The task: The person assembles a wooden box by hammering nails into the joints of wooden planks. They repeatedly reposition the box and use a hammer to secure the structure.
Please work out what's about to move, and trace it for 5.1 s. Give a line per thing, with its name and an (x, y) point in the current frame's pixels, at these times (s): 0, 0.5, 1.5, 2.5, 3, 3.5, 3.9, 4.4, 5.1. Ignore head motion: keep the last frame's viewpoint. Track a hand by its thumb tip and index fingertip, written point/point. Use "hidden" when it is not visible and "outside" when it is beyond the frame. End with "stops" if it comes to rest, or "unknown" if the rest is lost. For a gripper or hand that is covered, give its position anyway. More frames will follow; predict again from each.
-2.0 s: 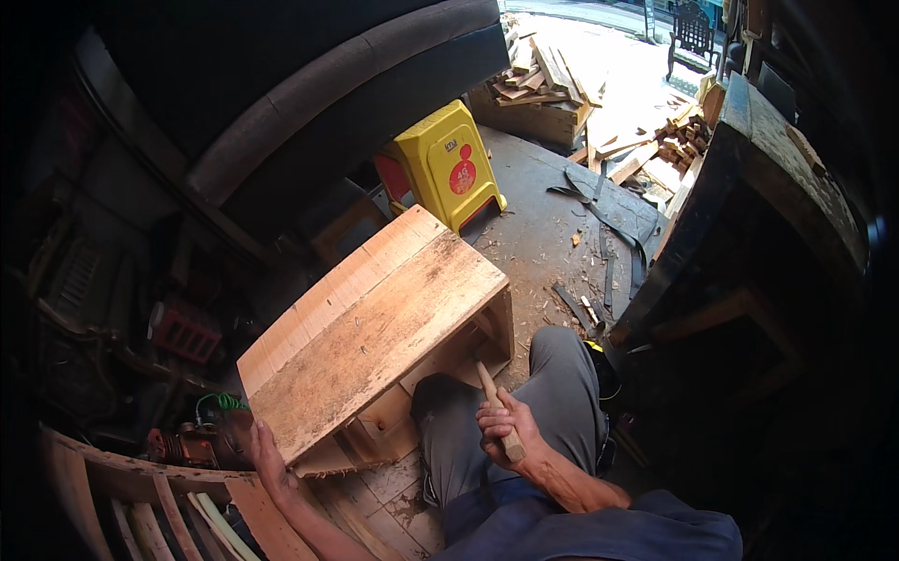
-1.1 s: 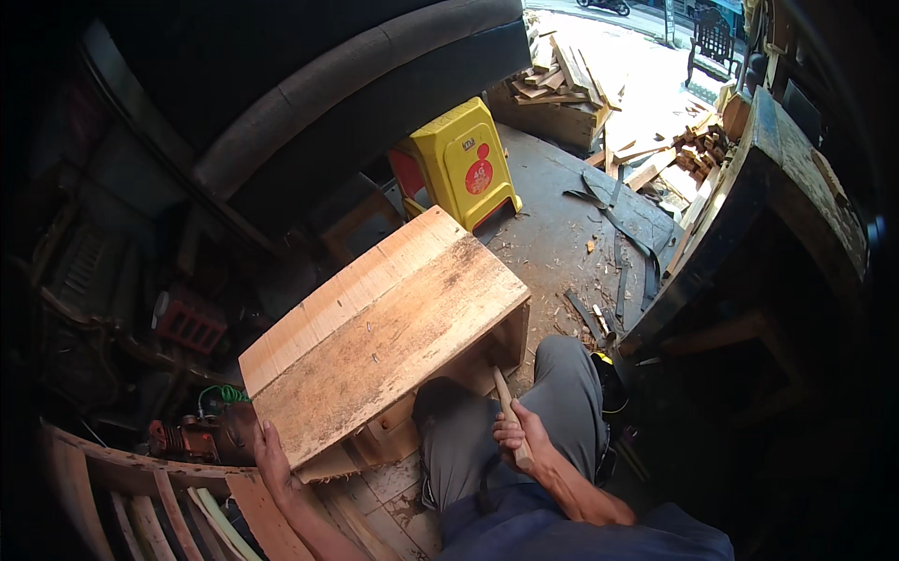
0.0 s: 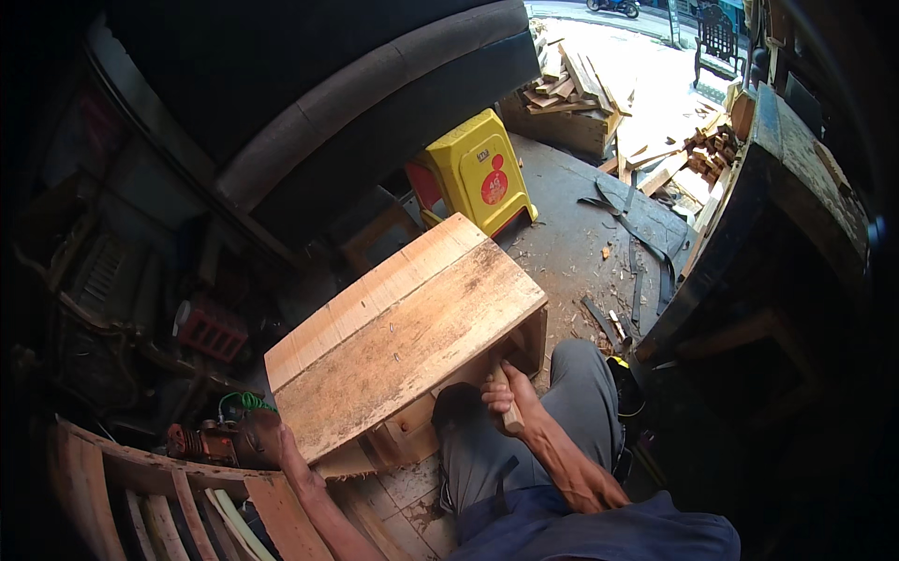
claw hammer with wooden handle: (500, 380) (500, 382) (503, 388) (516, 403) (508, 384) (523, 400) (511, 391) (492, 366) (498, 358)
right hand: (503, 360)/(492, 375) (502, 360)/(491, 384) (509, 372)/(497, 398) (532, 409)/(520, 435) (513, 370)/(498, 379) (537, 397)/(529, 423) (519, 386)/(511, 407) (495, 337)/(480, 363) (504, 336)/(487, 358)

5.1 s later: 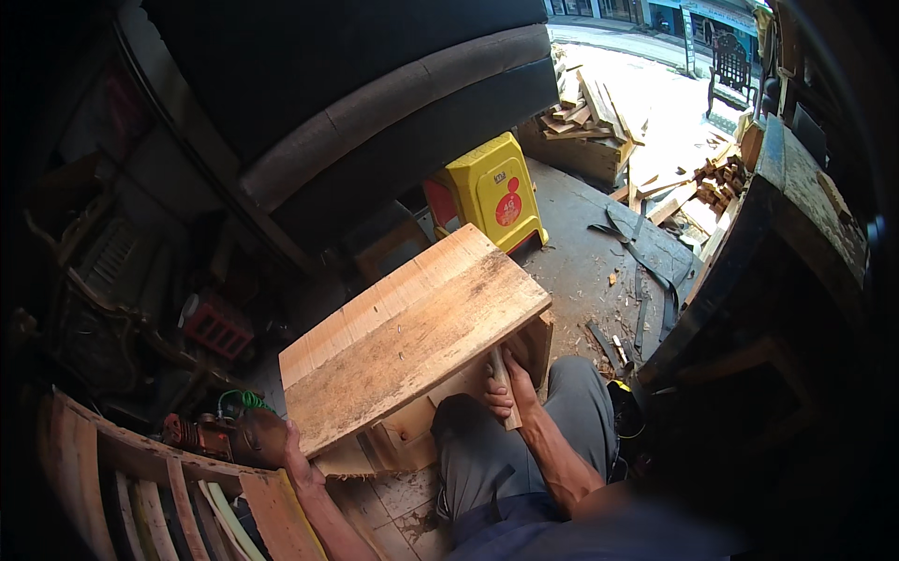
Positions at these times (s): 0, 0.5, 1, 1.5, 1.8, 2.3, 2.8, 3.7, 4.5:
claw hammer with wooden handle: (499, 370) (494, 378) (490, 370) (549, 418) (596, 384) (619, 148) (666, 250) (587, 252) (690, 234)
two-plank wooden panel: (413, 337) (404, 345) (410, 333) (368, 302) (354, 246) (408, 191) (367, 254) (435, 354) (439, 349)
left hand: (286, 422)/(301, 412) (283, 425)/(297, 413) (280, 420)/(294, 408) (213, 362)/(233, 347) (183, 259)/(205, 253) (206, 250)/(221, 228) (186, 321)/(217, 267) (314, 388)/(339, 376) (315, 393)/(334, 377)
right hand: (506, 349)/(488, 370) (497, 350)/(482, 376) (493, 347)/(476, 366) (553, 454)/(557, 445) (613, 461)/(612, 434) (600, 234)/(610, 209) (564, 240)/(592, 236) (579, 322)/(590, 295) (669, 271)/(682, 254)

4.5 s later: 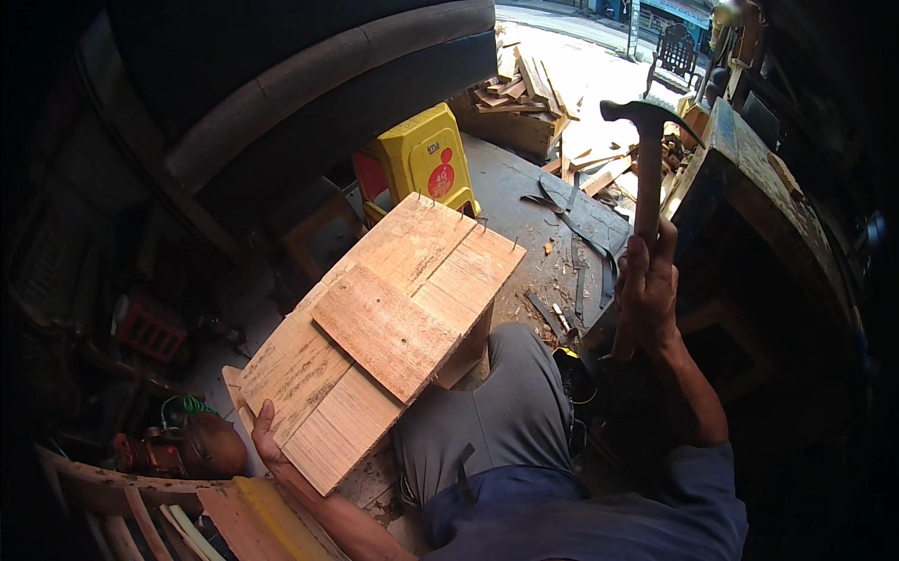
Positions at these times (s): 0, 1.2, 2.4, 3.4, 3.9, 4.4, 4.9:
claw hammer with wooden handle: (648, 203) (596, 261) (550, 257) (532, 228) (551, 198) (519, 157) (502, 225)
right hand: (629, 239)/(639, 223) (587, 303)/(598, 294) (559, 283)/(572, 273) (551, 252)/(561, 247) (554, 221)/(564, 217) (528, 180)/(541, 188) (512, 242)/(530, 236)

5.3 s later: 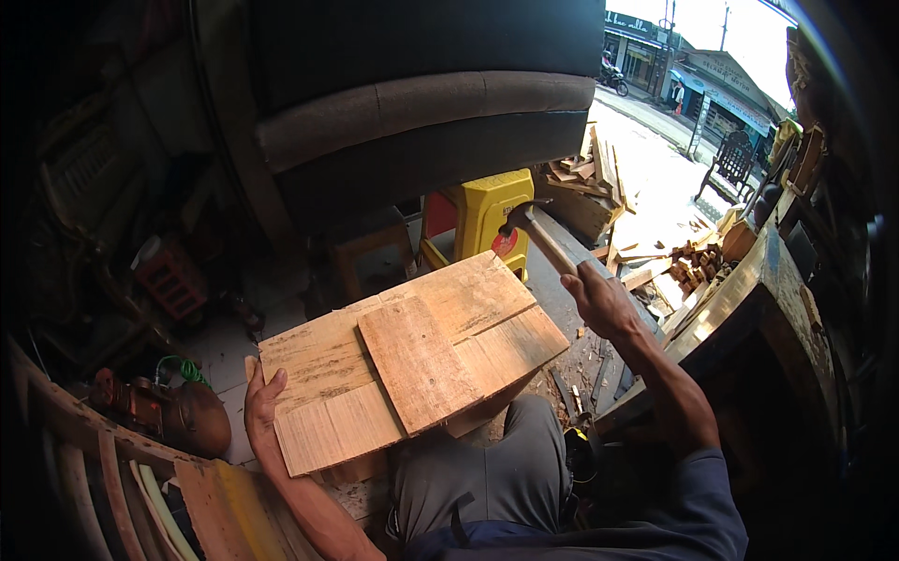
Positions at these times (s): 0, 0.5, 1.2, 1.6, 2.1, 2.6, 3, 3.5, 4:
claw hammer with wooden handle: (559, 261) (573, 257) (550, 251) (496, 231) (431, 208) (586, 305) (491, 431) (649, 368) (662, 301)
two-plank wooden panel: hidden hidden (411, 360) (410, 360) (366, 343) (461, 237) (409, 357) (409, 366) (404, 368)
right hand: (565, 277)/(579, 281) (570, 274)/(581, 274) (556, 268)/(567, 276) (496, 272)/(499, 249) (430, 251)/(441, 225) (586, 263)/(556, 273) (462, 423)/(457, 402) (629, 402)/(624, 380) (654, 323)/(659, 315)

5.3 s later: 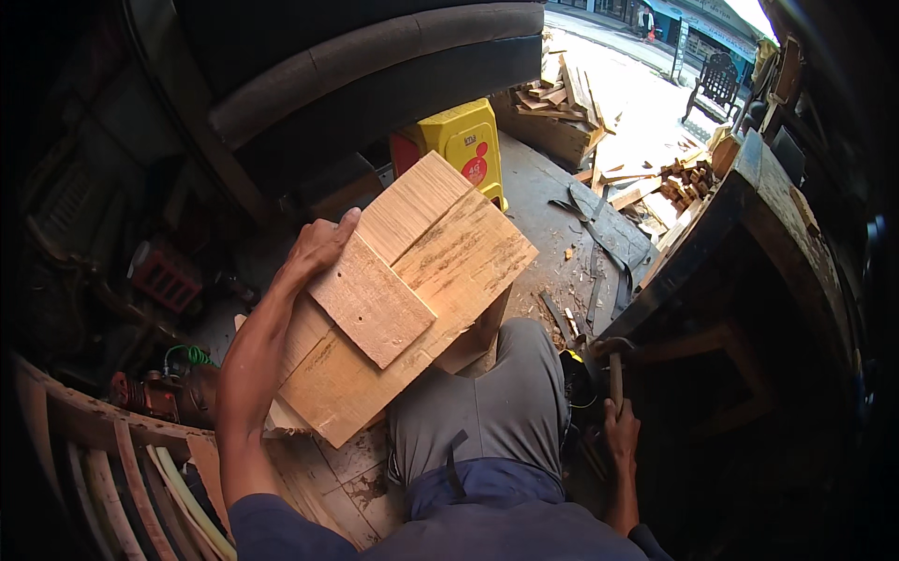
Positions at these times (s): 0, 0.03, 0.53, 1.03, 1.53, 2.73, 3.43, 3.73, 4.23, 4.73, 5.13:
two-plank wooden panel: (393, 295) (400, 282) (228, 166) (199, 210) (310, 257) (368, 299) (389, 273) (427, 291) (415, 296) stops
U-shaped wooden box frame: (461, 351) (461, 351) (461, 351) (461, 351) (461, 351) (422, 329) (419, 350) (433, 364) (461, 391) (473, 380) (469, 381)
right hand: (601, 390)/(608, 393) (599, 410)/(605, 414) (598, 424)/(605, 418) (545, 353)/(545, 340) (553, 388)/(554, 377) (455, 183)/(436, 195) (515, 239)/(492, 234) (535, 304)/(524, 291) (531, 253)/(503, 257) (503, 284)/(486, 271) (507, 290)/(486, 278)

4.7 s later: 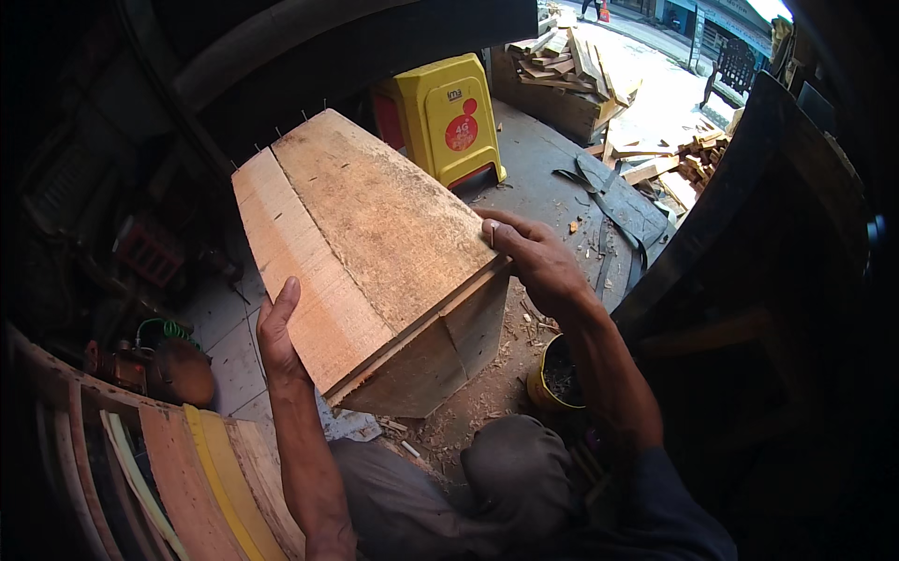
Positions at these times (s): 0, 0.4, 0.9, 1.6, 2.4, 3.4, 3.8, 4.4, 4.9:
claw hammer with wooden handle: hidden hidden hidden hidden hidden (635, 276) (780, 39) (589, 271) (595, 406)
two-plank wooden panel: (365, 245) (366, 247) (362, 253) (359, 251) (352, 253) (342, 252) (332, 255) (347, 246) (355, 252)
left hand: (287, 280)/(302, 266) (283, 290)/(301, 280) (278, 297)/(297, 285) (290, 322)/(310, 311) (283, 327)/(302, 322) (299, 326)/(313, 316) (293, 336)/(301, 323) (309, 323)/(318, 310) (310, 323)/(317, 307)
right hand: (478, 230)/(464, 220) (483, 237)/(463, 227) (489, 240)/(463, 230) (585, 456)/(585, 445) (597, 487)/(616, 470) (634, 338)/(636, 280) (714, 197)/(693, 113) (625, 307)/(642, 294) (589, 434)/(611, 427)

